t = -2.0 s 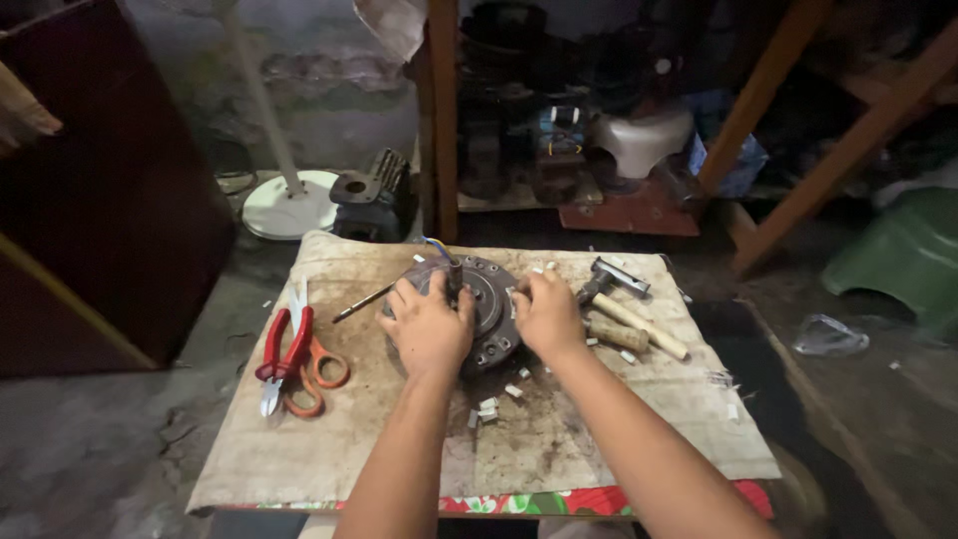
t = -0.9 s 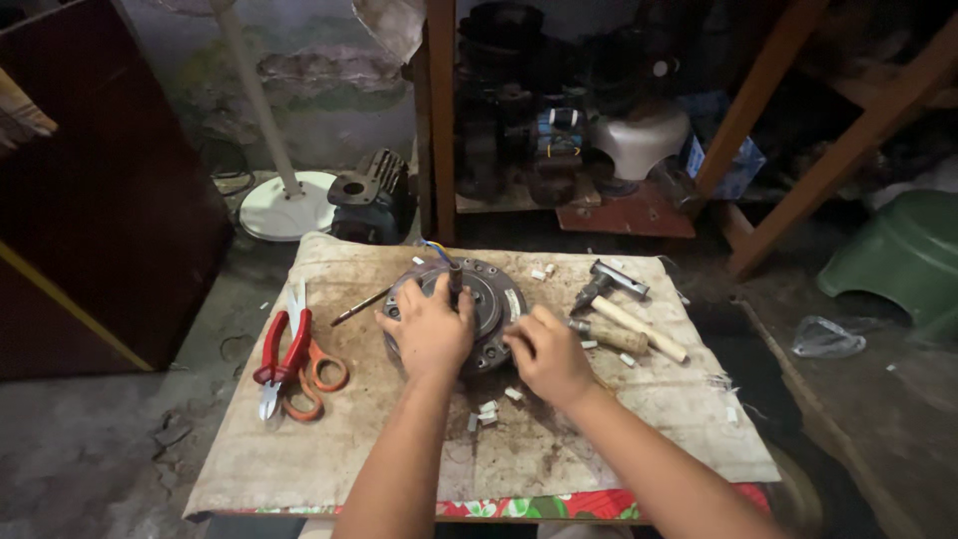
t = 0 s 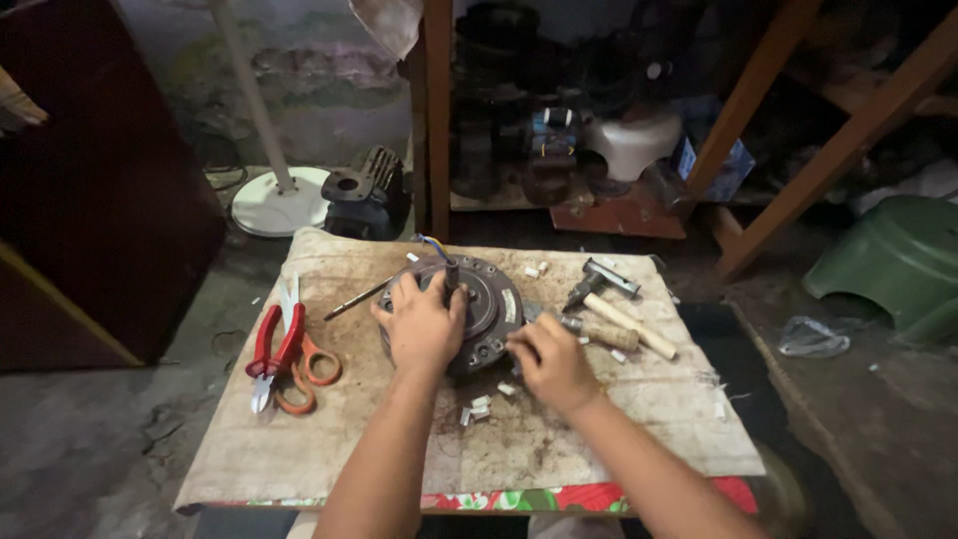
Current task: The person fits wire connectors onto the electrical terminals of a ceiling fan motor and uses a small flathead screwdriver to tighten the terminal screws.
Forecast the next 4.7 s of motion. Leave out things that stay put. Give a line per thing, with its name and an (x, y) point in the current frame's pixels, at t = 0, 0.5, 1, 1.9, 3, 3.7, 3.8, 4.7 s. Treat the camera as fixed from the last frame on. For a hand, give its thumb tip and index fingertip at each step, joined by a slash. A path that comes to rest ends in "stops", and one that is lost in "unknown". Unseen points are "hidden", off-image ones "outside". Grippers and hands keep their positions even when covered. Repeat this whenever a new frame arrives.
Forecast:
hammer with pale wooden handle: (621, 319) (621, 319) (621, 319) (621, 319) (621, 319) (621, 319) (621, 319) (602, 289)
right hand: (512, 346)/(516, 343) (517, 326)/(524, 323) (516, 314)/(523, 310) (513, 324)/(514, 316) (522, 325)/(524, 318) (568, 311)/(569, 303) (583, 303)/(587, 291) (621, 271)/(603, 312)

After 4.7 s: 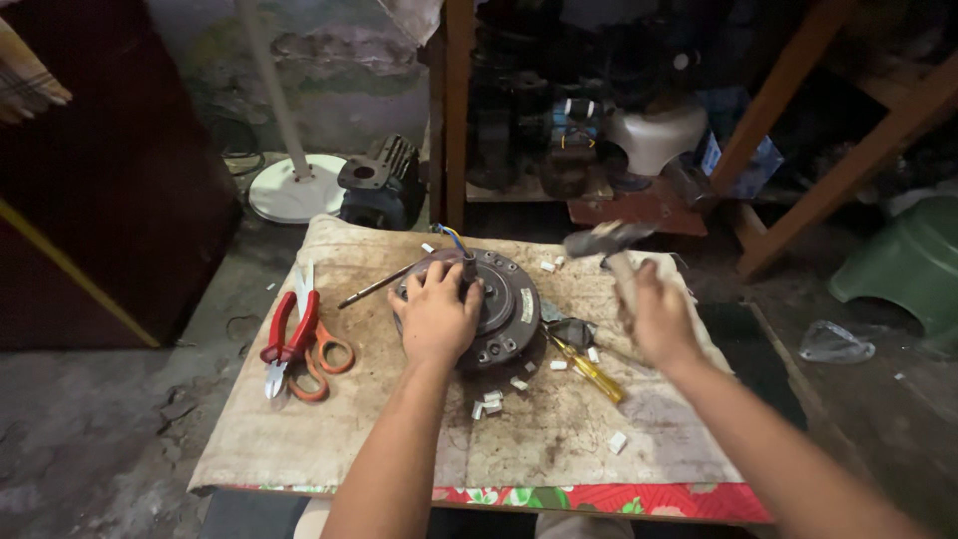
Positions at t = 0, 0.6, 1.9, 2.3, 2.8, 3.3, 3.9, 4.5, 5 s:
hammer with pale wooden handle: (626, 281) (567, 334) (662, 326) stops
short metal bar: (633, 272) (633, 272) (567, 312) (547, 309) hidden hidden hidden hidden hidden
right hand: (640, 263)/(620, 304) (563, 328)/(576, 346) (555, 322)/(553, 299) (534, 314)/(542, 304) (518, 330)/(526, 322) (530, 309)/(541, 305) (520, 328)/(530, 324) stops

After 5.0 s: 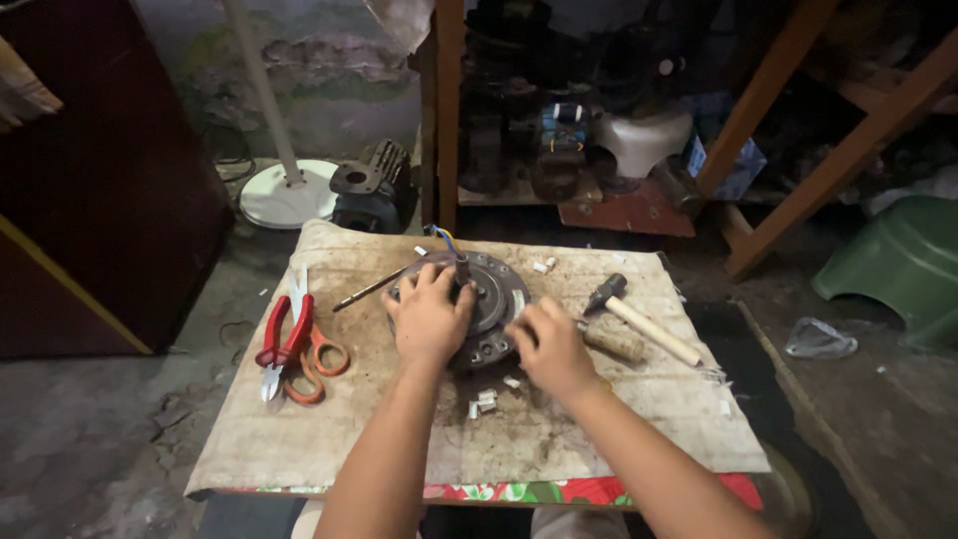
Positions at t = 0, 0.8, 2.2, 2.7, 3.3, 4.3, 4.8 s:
right hand: (511, 327)/(521, 325) (512, 328)/(523, 327) (512, 322)/(512, 299) (531, 333)/(531, 324) (513, 315)/(514, 309) (513, 315)/(515, 312) (471, 349)/(469, 343)

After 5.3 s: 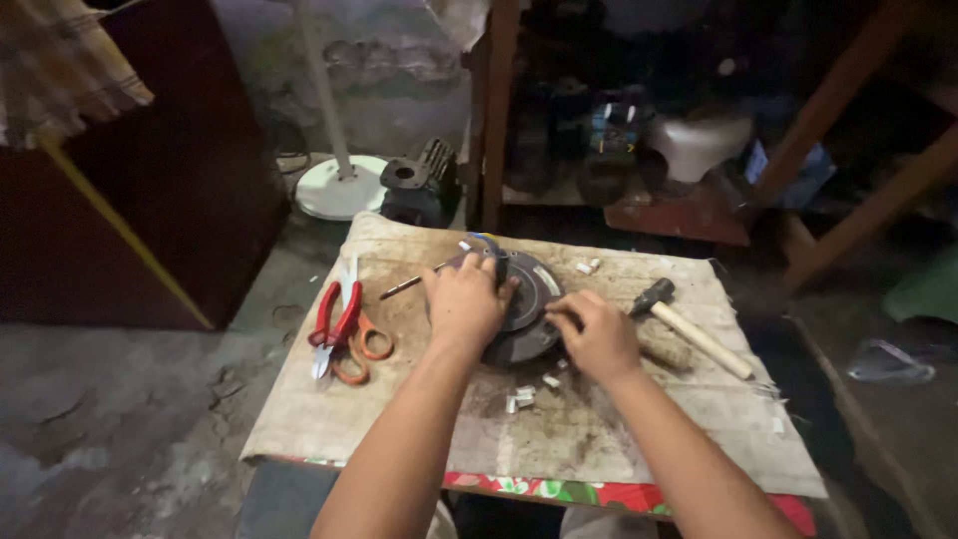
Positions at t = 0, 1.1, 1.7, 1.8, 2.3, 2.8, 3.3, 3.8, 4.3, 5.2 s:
right hand: (550, 318)/(553, 310) (558, 307)/(563, 299) (562, 300)/(567, 293) (560, 306)/(565, 300) (561, 307)/(564, 302) (557, 303)/(563, 298) (565, 299)/(572, 294) (565, 300)/(569, 293) (565, 293)/(571, 288) (551, 327)/(554, 320)

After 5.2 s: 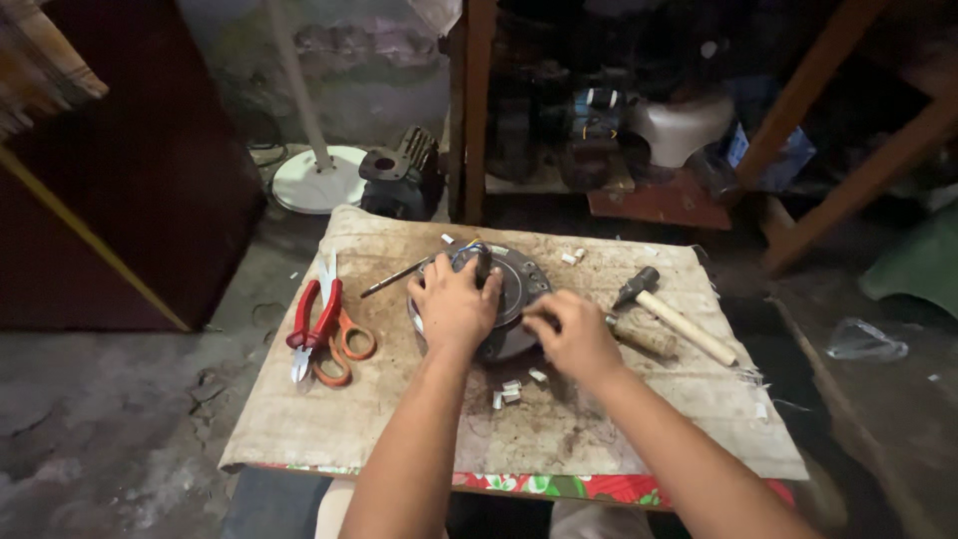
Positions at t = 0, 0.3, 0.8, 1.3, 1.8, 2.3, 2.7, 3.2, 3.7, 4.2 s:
right hand: (530, 319)/(533, 312) (541, 294)/(545, 287) (508, 342)/(508, 336) (546, 295)/(552, 290) (540, 290)/(548, 287) (538, 279)/(543, 276) (527, 319)/(532, 313) (535, 320)/(545, 314) (532, 311)/(536, 301) (552, 294)/(555, 278)

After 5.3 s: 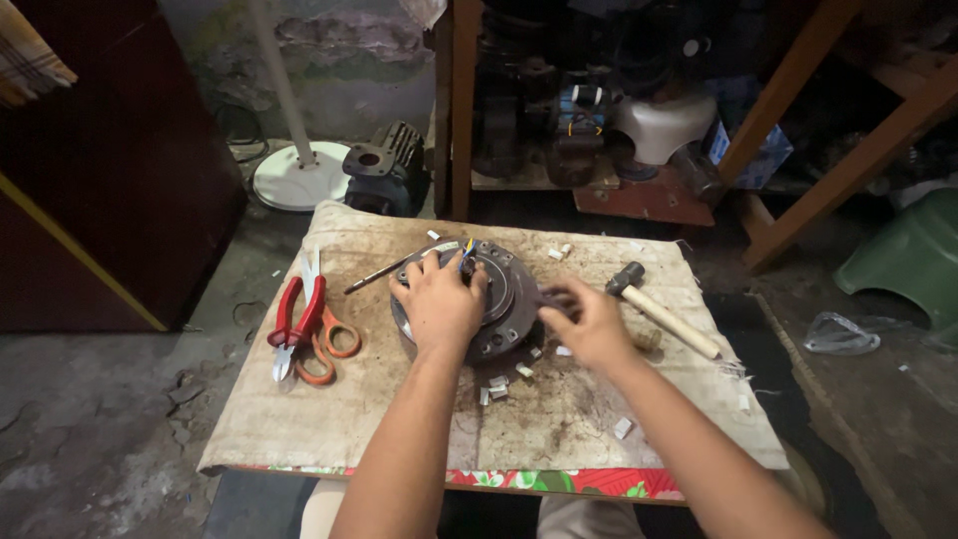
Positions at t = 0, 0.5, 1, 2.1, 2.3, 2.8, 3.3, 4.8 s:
right hand: (543, 318)/(541, 300) (518, 322)/(519, 314) (517, 324)/(521, 312) (520, 313)/(525, 306) (521, 297)/(529, 292) (523, 303)/(535, 304) (525, 315)/(529, 310) (518, 308)/(524, 301)

